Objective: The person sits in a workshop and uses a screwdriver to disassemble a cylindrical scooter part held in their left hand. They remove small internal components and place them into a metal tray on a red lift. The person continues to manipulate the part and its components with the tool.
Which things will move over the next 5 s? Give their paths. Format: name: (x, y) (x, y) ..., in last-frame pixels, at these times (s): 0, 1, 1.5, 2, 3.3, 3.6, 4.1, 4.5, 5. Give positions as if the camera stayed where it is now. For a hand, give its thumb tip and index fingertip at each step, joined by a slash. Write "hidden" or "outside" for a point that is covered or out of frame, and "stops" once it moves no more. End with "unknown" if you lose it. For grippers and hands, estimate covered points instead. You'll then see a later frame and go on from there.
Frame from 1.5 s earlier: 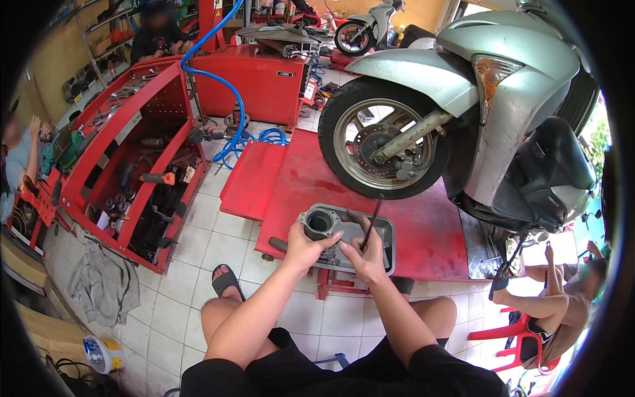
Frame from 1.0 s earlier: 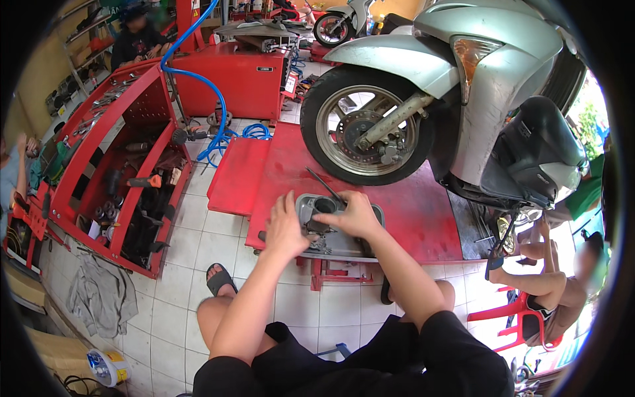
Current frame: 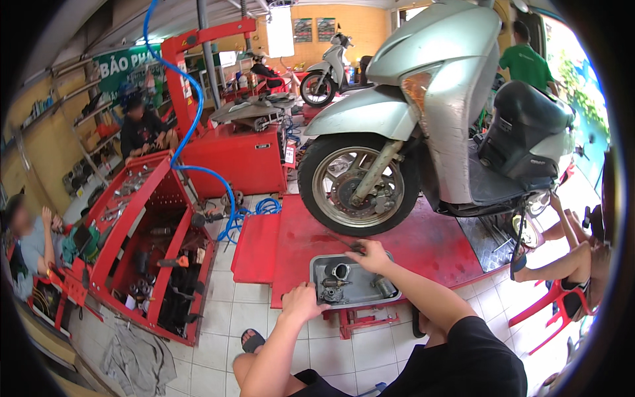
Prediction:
black screwdriver: (349, 244) (401, 232) (408, 236) (397, 237) (387, 236) (390, 236) (388, 230) (372, 242) (367, 252)
assembled cylindrical starter motor: (385, 288) (385, 288) (385, 288) (385, 288) (386, 291) (378, 289) (365, 280) (374, 257) (377, 267)
hollow metal motor housing: (338, 271) (339, 267) (327, 264) (323, 267) (335, 266) stops
left hand: (327, 308)/(310, 290) (347, 272)/(326, 258) (333, 270)/(313, 261) (330, 273)/(311, 259) (372, 285)/(384, 274) (357, 295)/(372, 280) (347, 292)/(353, 272) (358, 276)/(347, 258) (366, 291)/(344, 261)
right hand: (347, 255)/(353, 243) (407, 243)/(405, 242) (414, 245)/(411, 246) (405, 247)/(402, 247) (395, 247)/(393, 245) (397, 245)/(395, 242) (392, 241)/(392, 240) (369, 267)/(379, 259) (368, 279)/(379, 271)

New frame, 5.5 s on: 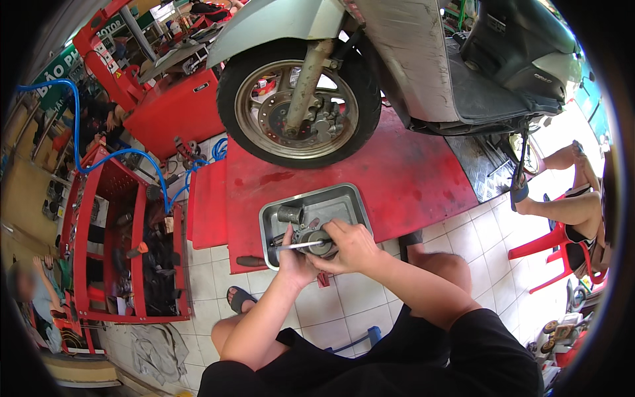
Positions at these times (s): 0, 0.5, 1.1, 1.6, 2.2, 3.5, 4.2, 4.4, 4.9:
black screwdriver: (310, 243) (303, 239) (333, 180) (347, 201) (333, 238) (335, 242) (344, 242) (341, 247) (326, 237)
assembled cylindrical starter motor: (317, 243) (310, 241) (286, 239) (282, 239) (288, 242) (294, 249) (306, 251) (313, 256) (317, 256)
left hand: (288, 224)/(318, 220) (284, 222)/(314, 218) (266, 229)/(292, 222) (261, 232)/(289, 223) (267, 233)/(292, 229) (277, 234)/(303, 232) (287, 237)/(311, 236) (296, 240)/(321, 242) (294, 239)/(319, 241)
right hand: (314, 256)/(326, 231) (313, 251)/(325, 227) (336, 198)/(330, 186) (342, 198)/(336, 209) (313, 230)/(311, 238) (306, 246)/(309, 240) (364, 207)/(356, 248) (350, 213)/(351, 251) (315, 222)/(318, 222)

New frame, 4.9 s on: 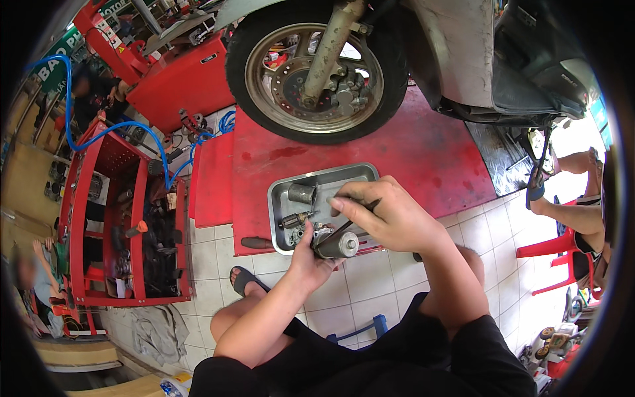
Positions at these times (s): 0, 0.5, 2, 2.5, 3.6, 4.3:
black screwdriver: (349, 223) (366, 215) (393, 180) (390, 184) (391, 184) (383, 193)
assembled cylindrical starter motor: (335, 244) (331, 237) (348, 199) (346, 199) (343, 197) (337, 201)
left hand: (306, 221)/(333, 224) (302, 216)/(331, 218) (320, 180)/(347, 178) (319, 180)/(346, 181) (318, 183)/(343, 178) (313, 184)/(338, 181)
right hand: (338, 206)/(340, 205) (345, 219)/(347, 205) (379, 190)/(368, 182) (375, 164)/(376, 186) (377, 164)/(374, 190) (370, 199)/(367, 184)

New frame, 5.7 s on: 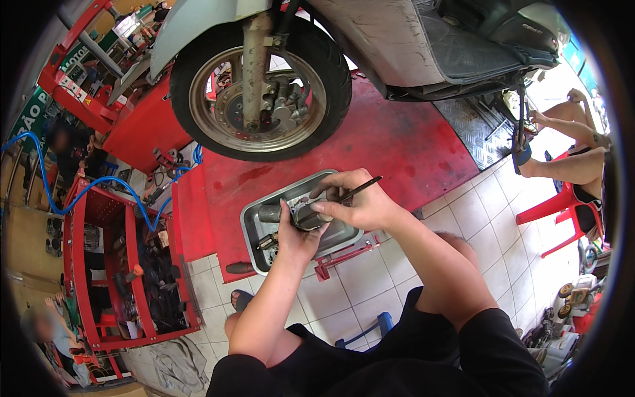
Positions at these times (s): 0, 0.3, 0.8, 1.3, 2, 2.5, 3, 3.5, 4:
black screwdriver: (344, 197) (346, 199) (346, 198) (348, 197) (350, 199) (351, 202) (356, 198) (358, 197) (355, 186)
assembled cylindrical starter motor: (311, 213) (312, 215) (312, 213) (311, 213) (311, 212) (309, 213) (310, 212) (310, 211) (295, 209)
left hand: (281, 202)/(306, 193) (283, 202)/(309, 193) (286, 199)/(312, 190) (284, 199)/(309, 190) (283, 199)/(311, 190) (280, 199)/(309, 192) (281, 196)/(309, 191) (280, 194)/(304, 191) (262, 201)/(285, 196)
right hand: (318, 208)/(316, 196) (320, 199)/(322, 197) (321, 212)/(319, 195) (325, 207)/(317, 193) (325, 210)/(317, 200) (327, 213)/(318, 200) (338, 212)/(326, 202) (339, 210)/(332, 201) (330, 181)/(341, 199)

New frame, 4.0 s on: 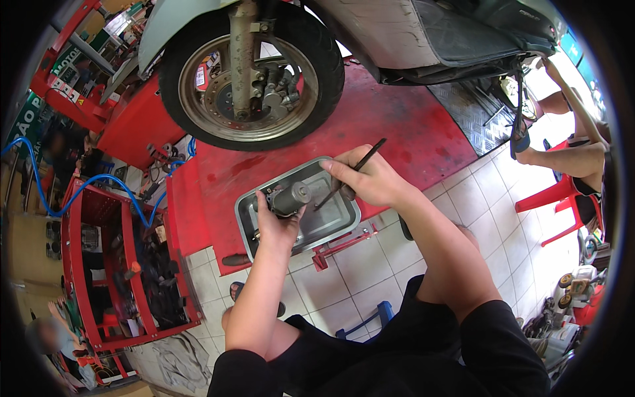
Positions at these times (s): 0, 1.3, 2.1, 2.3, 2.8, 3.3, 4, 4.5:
black screwdriver: (350, 173) (340, 189) (319, 190) (314, 225) (312, 247) (312, 249) (312, 254) (323, 262)
assembled cylindrical starter motor: (290, 198) (251, 240) (256, 237) (250, 245) (259, 235) (264, 235) (272, 236) (278, 241)
left hand: (256, 191)/(280, 185) (216, 234)/(238, 229) (229, 228)/(248, 221) (227, 229)/(246, 219) (228, 229)/(249, 217) (227, 228)/(253, 214) (237, 225)/(262, 217) (243, 225)/(270, 223)
right hand: (324, 167)/(336, 186) (325, 190)/(348, 186) (305, 176)/(311, 191) (299, 217)/(305, 222) (289, 241)/(308, 246) (290, 241)/(309, 247) (296, 248)/(294, 247) (308, 269)/(296, 265)

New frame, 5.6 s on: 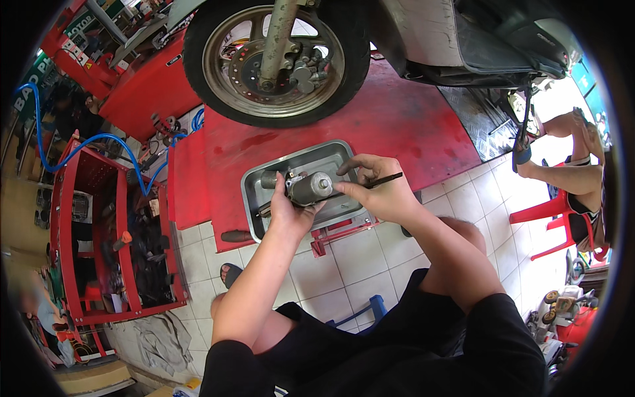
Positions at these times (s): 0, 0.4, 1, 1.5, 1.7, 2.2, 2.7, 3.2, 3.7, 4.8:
right hand: (342, 189)/(349, 183) (343, 179)/(342, 171) (342, 186)/(339, 178) (341, 191)/(341, 181) (344, 188)/(340, 181) (347, 192)/(344, 183) (339, 196)/(339, 189) (341, 191)/(340, 176) (340, 196)/(339, 174) (351, 182)/(343, 176)

